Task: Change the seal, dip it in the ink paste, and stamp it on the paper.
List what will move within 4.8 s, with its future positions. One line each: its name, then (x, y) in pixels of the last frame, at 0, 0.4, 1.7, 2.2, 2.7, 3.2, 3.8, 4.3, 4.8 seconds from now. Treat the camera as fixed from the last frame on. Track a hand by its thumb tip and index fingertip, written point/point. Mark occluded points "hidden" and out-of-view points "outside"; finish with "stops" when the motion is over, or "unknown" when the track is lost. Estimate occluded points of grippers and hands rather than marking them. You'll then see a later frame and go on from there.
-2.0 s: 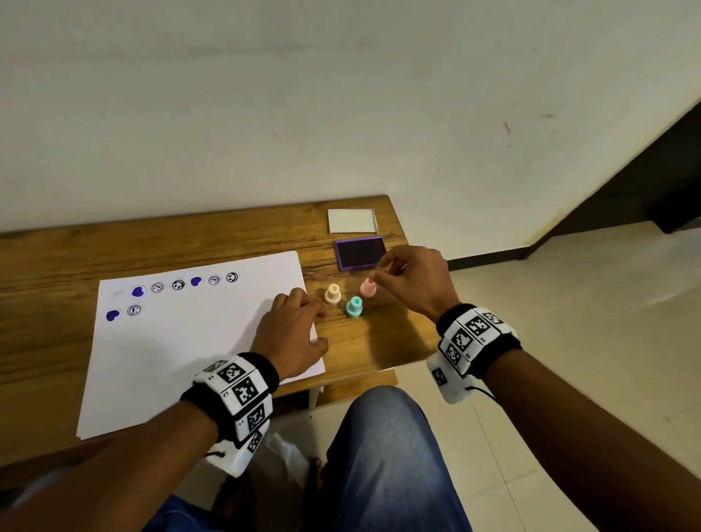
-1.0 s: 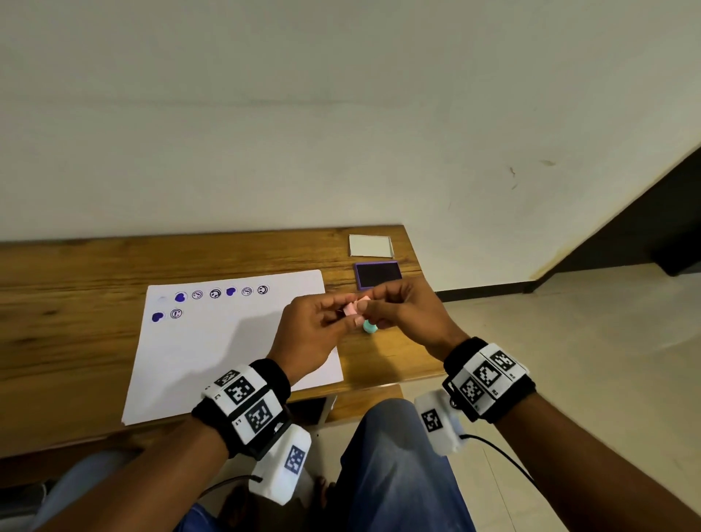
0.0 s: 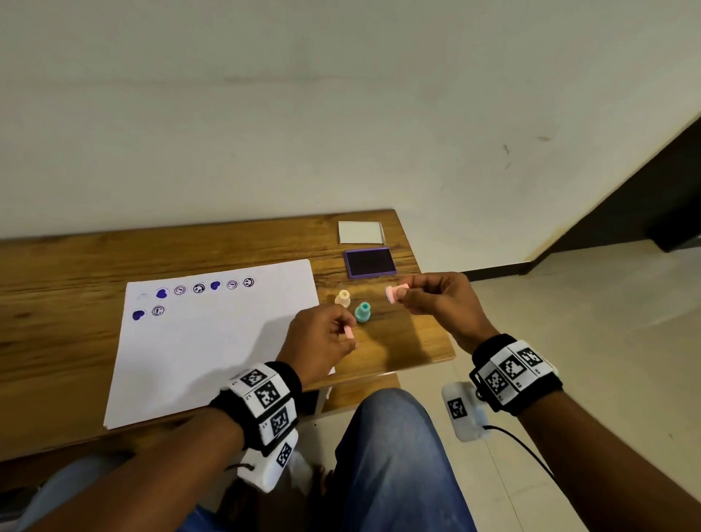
pink stamp: (395, 293) (402, 296) (369, 251) (364, 260) (365, 259) (394, 227) (367, 230) (221, 275) (168, 295)
round pink stamp cap: (348, 331) (358, 344) stops
left hand: (359, 342)/(357, 323) (366, 352)/(365, 323) (361, 279)/(350, 251) (358, 280)/(347, 253) (360, 279)/(349, 251) (359, 279)/(351, 255) (306, 254)/(298, 234) (144, 333)/(124, 289) (144, 361)/(118, 313)
right hand: (401, 292)/(397, 287) (406, 295)/(403, 289) (365, 250)/(370, 248) (360, 261)/(367, 254) (360, 263)/(368, 255) (391, 225)/(397, 230) (362, 230)/(373, 233) (214, 281)/(228, 277) (159, 299)/(175, 292)

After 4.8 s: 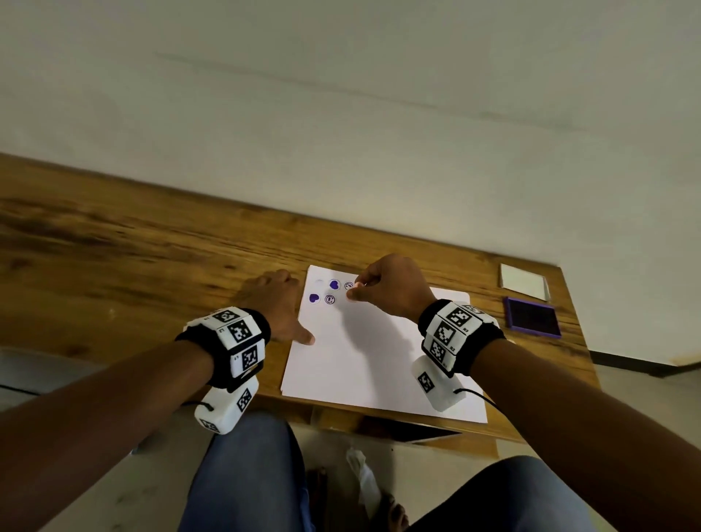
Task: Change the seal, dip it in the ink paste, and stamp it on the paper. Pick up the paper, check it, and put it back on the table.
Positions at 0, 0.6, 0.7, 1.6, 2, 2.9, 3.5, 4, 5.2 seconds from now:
pink stamp: (355, 291) (343, 294) (345, 294) (342, 300) (339, 301) (454, 287) (496, 310) (492, 308) (561, 394)
white paper sheet with purple stamp marks: (381, 343) (381, 343) (381, 343) (381, 343) (381, 343) (389, 339) (386, 340) (384, 340) (403, 348)
left hand: (316, 342)/(298, 289) (314, 345)/(299, 299) (313, 343)/(297, 299) (314, 343)/(299, 298) (314, 343)/(298, 298) (325, 328)/(304, 302) (316, 338)/(305, 302) (314, 320)/(307, 295) (533, 412)/(528, 385)
right hand: (349, 292)/(359, 289) (337, 295)/(345, 290) (337, 297)/(345, 290) (336, 304)/(349, 296) (334, 299)/(346, 298) (447, 286)/(453, 291) (487, 309)/(492, 311) (483, 307)/(488, 307) (552, 394)/(552, 386)

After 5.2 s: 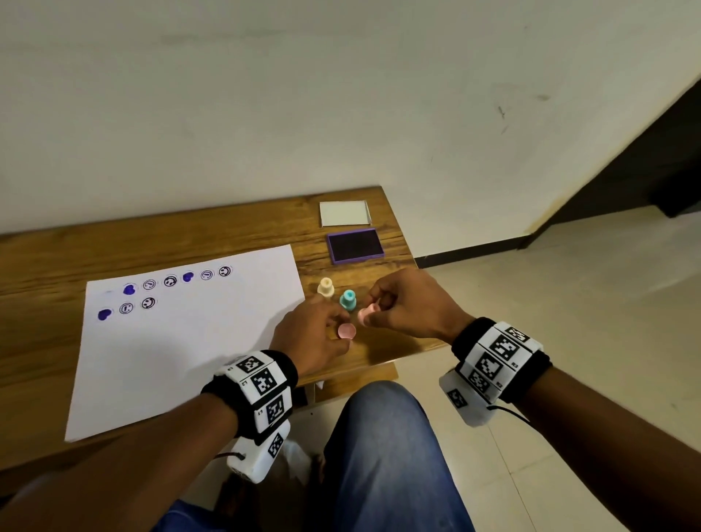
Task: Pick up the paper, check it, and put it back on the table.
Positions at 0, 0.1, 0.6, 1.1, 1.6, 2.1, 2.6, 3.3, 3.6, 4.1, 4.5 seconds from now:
pink stamp: (368, 314) (368, 314) (349, 307) (331, 299) (343, 294) (378, 285) (373, 281) stops
round pink stamp cap: (346, 331) (345, 331) (338, 313) (320, 303) (341, 296) (358, 290) (373, 285) (367, 296) stops
left hand: (357, 339)/(352, 315) (358, 338)/(351, 319) (346, 324)/(345, 297) (339, 306)/(336, 283) (349, 305)/(351, 274) (348, 321)/(349, 310) (351, 303)/(351, 299) (260, 285)/(257, 283) (81, 339)/(75, 313) (99, 393)/(94, 345) (99, 395)/(93, 345)
right hand: (361, 317)/(363, 309) (361, 317)/(363, 309) (335, 312)/(341, 303) (329, 287)/(329, 295) (339, 292)/(333, 289) (371, 284)/(372, 282) (370, 276)/(371, 279) (349, 236)/(350, 245) (278, 301)/(311, 301) (282, 317)/(311, 314) (279, 311)/(295, 306)

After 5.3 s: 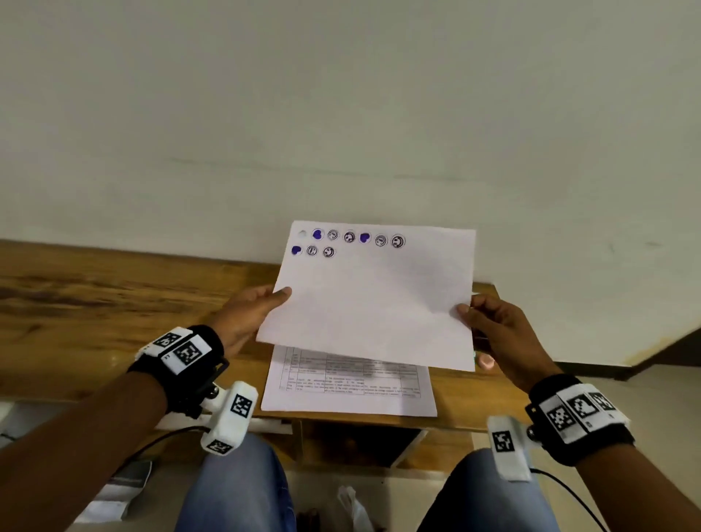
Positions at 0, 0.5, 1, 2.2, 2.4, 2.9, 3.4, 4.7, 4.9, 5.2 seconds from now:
white paper sheet with purple stamp marks: (376, 293) (410, 219) (484, 95) (444, 101) (442, 106) (446, 111) (446, 115) (400, 217) (379, 276) (364, 327)
left hand: (290, 293)/(295, 297) (299, 206)/(305, 201) (279, 56)/(294, 60) (291, 79)/(297, 80) (290, 87)/(297, 86) (294, 99)/(299, 98) (294, 104)/(300, 104) (291, 198)/(297, 197) (289, 263)/(292, 263) (290, 316)/(288, 313)
right hand: (461, 307)/(450, 308) (525, 236)/(508, 241) (678, 117)/(648, 122) (585, 115)/(581, 127) (584, 114)/(580, 125) (588, 114)/(585, 123) (587, 119)/(584, 124) (500, 215)/(498, 228) (461, 270)/(465, 286) (435, 314)/(441, 325)

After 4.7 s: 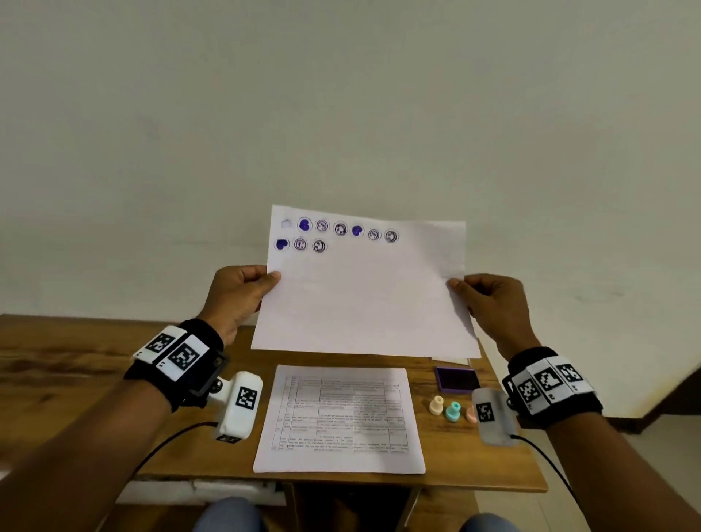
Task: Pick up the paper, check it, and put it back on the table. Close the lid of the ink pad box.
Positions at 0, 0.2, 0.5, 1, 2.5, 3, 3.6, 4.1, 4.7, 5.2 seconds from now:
white paper sheet with purple stamp marks: (366, 284) (356, 334) (350, 382) (342, 410) (349, 418) stops
white ink pad lid: (450, 361) (450, 361) (450, 361) (450, 361) (450, 361) (448, 354) (473, 339) (462, 374) (460, 380) (461, 382)
left hand: (278, 272)/(283, 271) (279, 326)/(282, 325) (282, 375)/(280, 372) (278, 406)/(272, 398) (363, 375)/(361, 367) (443, 392)/(435, 364) (446, 395)/(442, 360) (447, 397)/(441, 366) stops
right hand: (454, 277)/(454, 289) (432, 325)/(436, 340) (416, 368)/(423, 378) (404, 395)/(410, 396) (469, 354)/(470, 346) (455, 362)/(451, 340) (482, 344)/(484, 345) (480, 377)/(468, 368) (469, 390)/(464, 370) (465, 396)/(465, 373)

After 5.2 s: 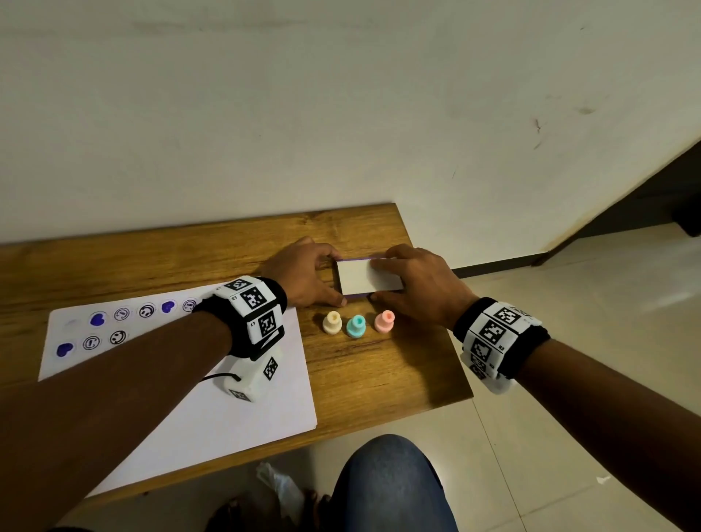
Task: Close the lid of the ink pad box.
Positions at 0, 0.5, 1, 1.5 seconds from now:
white ink pad lid: (369, 275) (369, 276) (368, 275) (359, 260)
purple ink pad box: (368, 280) (368, 279) (368, 278) (359, 265)
left hand: (347, 305)/(340, 258) (352, 300)/(342, 261) (353, 297)/(340, 263) (347, 283)/(331, 250)
right hand: (373, 298)/(375, 262) (377, 289)/(375, 262) (383, 291)/(380, 265) (376, 274)/(373, 251)

